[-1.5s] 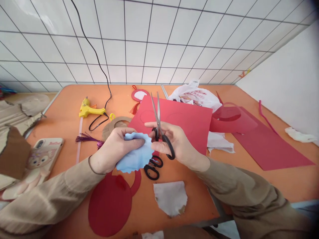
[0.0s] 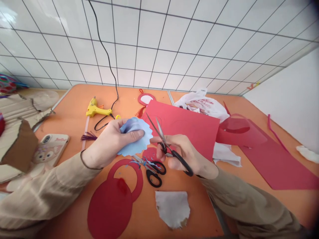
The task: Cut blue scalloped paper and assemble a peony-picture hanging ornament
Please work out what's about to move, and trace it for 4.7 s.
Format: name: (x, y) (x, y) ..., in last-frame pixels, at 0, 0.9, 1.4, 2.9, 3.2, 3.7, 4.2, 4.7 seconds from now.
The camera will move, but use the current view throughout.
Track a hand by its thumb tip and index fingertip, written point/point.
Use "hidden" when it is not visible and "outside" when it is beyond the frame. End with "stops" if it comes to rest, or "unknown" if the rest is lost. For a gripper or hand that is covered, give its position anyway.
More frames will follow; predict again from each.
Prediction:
blue scalloped peony picture: (136, 136) (138, 140) (139, 142) (139, 142) (144, 146) stops
black-handled scissors: (165, 146) (164, 150) (165, 152) (166, 141) (166, 140) (168, 138) stops
left hand: (151, 133)/(143, 133) (148, 134)/(142, 134) (150, 138)/(145, 136) (151, 136)/(145, 138) (157, 139)/(149, 137) (154, 141)/(147, 134) (154, 141)/(146, 133) (153, 138)/(146, 133)
right hand: (167, 165)/(148, 145) (164, 163)/(147, 150) (162, 166)/(150, 152) (164, 153)/(153, 146) (151, 157)/(147, 143) (155, 154)/(149, 129) (156, 152)/(147, 134) (158, 152)/(151, 138)

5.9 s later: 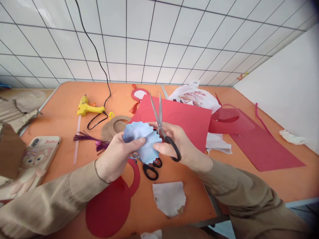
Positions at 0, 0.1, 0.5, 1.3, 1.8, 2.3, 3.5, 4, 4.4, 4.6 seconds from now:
blue scalloped peony picture: (143, 141) (142, 139) (142, 138) (129, 124) (100, 104) (115, 122) (119, 120) (138, 132) (142, 143) (139, 141)
black-handled scissors: (161, 131) (163, 129) (165, 126) (162, 125) (148, 137) (149, 149) (139, 153) (137, 151) (141, 155) (143, 157)
brown cardboard ring: (120, 125) (120, 125) (120, 125) (120, 125) (120, 125) (120, 125) (118, 130) (142, 122) (151, 134) (150, 132)
left hand: (151, 138)/(149, 136) (150, 138)/(149, 134) (151, 135)/(148, 131) (138, 123)/(131, 122) (107, 98)/(98, 101) (120, 118)/(115, 119) (113, 119)/(115, 115) (133, 128)/(132, 135) (140, 139)/(136, 144) (140, 139)/(137, 141)
right hand: (153, 148)/(143, 131) (154, 146)/(143, 128) (154, 142)/(144, 122) (150, 137)/(150, 123) (157, 147)/(154, 139) (158, 157)/(158, 151) (150, 159)/(138, 153) (144, 157)/(142, 156) unknown

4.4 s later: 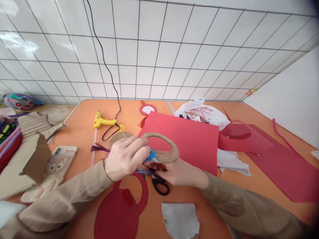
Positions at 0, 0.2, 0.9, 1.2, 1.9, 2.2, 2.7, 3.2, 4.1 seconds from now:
blue scalloped peony picture: (151, 155) (148, 154) (153, 159) (127, 127) (149, 157) (152, 156) (154, 147) (154, 146) (146, 140)
black-handled scissors: (149, 169) (151, 170) (143, 170) stops
brown cardboard ring: (159, 147) (159, 145) (159, 142) (156, 148) (142, 158) (144, 161) (152, 155) (157, 155) (147, 149)
left hand: (149, 152)/(145, 156) (149, 152)/(146, 153) (149, 153)/(153, 160) (134, 130)/(137, 130) (149, 147)/(143, 135) (150, 145)/(139, 146) (153, 139)/(149, 144) (152, 140)/(151, 142) (141, 139)/(144, 137)

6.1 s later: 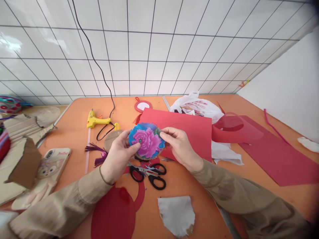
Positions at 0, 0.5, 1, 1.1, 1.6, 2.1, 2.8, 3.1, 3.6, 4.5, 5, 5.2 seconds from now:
blue scalloped peony picture: (147, 141) (150, 141) (149, 142) (148, 142) (148, 140) (148, 140) (149, 142) (149, 141) (152, 137) (149, 141) (145, 154) (143, 162)
brown cardboard ring: (147, 147) hidden hidden hidden hidden hidden (149, 139) (150, 138) hidden hidden hidden hidden
cardboard disc with yellow loop and tassel: (113, 139) (113, 139) (113, 139) (113, 139) (113, 139) (113, 139) (113, 139) (113, 139) (113, 139) (121, 142) (118, 146) (112, 147)
left hand: (147, 142)/(140, 132) (149, 144)/(143, 141) (148, 144)/(142, 143) (147, 144)/(141, 143) (147, 141)/(141, 142) (147, 146)/(141, 143) (148, 147)/(141, 145) (149, 145)/(141, 145) (126, 132)/(124, 133) (116, 135)/(117, 137) (117, 135)/(119, 130) (117, 135)/(120, 127)
right hand: (158, 133)/(159, 137) (159, 132)/(161, 140) (158, 132)/(162, 142) (157, 133)/(162, 143) (158, 132)/(164, 143) (159, 131)/(164, 142) (160, 132)/(164, 141) (159, 132)/(164, 142) (162, 130)/(165, 139) (160, 132)/(165, 141) (154, 141)/(158, 149) (150, 146)/(157, 154)

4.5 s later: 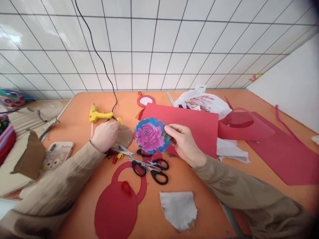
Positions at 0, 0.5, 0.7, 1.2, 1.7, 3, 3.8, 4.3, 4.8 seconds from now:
blue scalloped peony picture: (152, 136) (147, 149) (145, 157) (145, 163) (148, 148) (153, 144) (154, 140) (160, 127) (157, 136)
brown cardboard ring: hidden hidden hidden (144, 152) (145, 137) (153, 131) (151, 132) (158, 119) (154, 128)
cardboard disc with yellow loop and tassel: (123, 137) (120, 140) (114, 141) (115, 124) (134, 139) (147, 130) (133, 137) (120, 141) (142, 201)
left hand: (118, 129)/(119, 132) (119, 130)/(121, 125) (119, 130)/(121, 121) (115, 115)/(111, 111) (137, 127)/(126, 128) (141, 132)/(145, 132) (130, 120)/(127, 129) (121, 116)/(118, 122) (149, 144)/(143, 150)
right hand: (163, 126)/(168, 137) (157, 136)/(161, 144) (153, 141)/(160, 150) (152, 147)/(160, 155) (161, 135)/(164, 143) (168, 134)/(170, 138) (166, 127)/(168, 133) (171, 118)/(174, 124) (165, 124)/(169, 131)

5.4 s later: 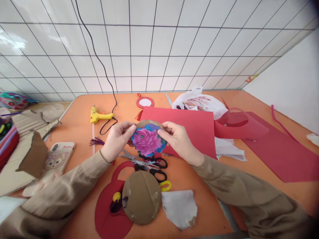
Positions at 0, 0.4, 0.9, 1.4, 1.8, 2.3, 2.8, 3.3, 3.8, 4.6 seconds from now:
blue scalloped peony picture: (149, 141) (154, 139) (156, 154) (169, 128) (155, 160) (152, 150) (152, 147) (151, 146) (150, 149) (152, 154)
brown cardboard ring: (149, 131) (150, 144) (148, 141) stops
cardboard disc with yellow loop and tassel: (142, 197) (142, 197) (141, 201) (140, 150) (147, 141) (150, 145) (151, 144) (151, 145) (151, 145) (152, 149)
left hand: (139, 125)/(137, 129) (135, 157)/(129, 161) (137, 187)/(135, 180) (140, 143)/(138, 140) (148, 142)/(146, 143) (146, 141)/(147, 140) (140, 125)/(147, 140) (152, 141)/(147, 142) (153, 146)/(146, 146) (150, 151)/(154, 151)
right hand: (158, 129)/(159, 132) (160, 129)/(161, 135) (159, 142)/(170, 153) (180, 121)/(184, 135) (159, 141)/(161, 151) (160, 135)/(163, 135) (157, 136)/(163, 138) (157, 137)/(162, 141) (157, 140)/(159, 145) (164, 144)/(165, 145)

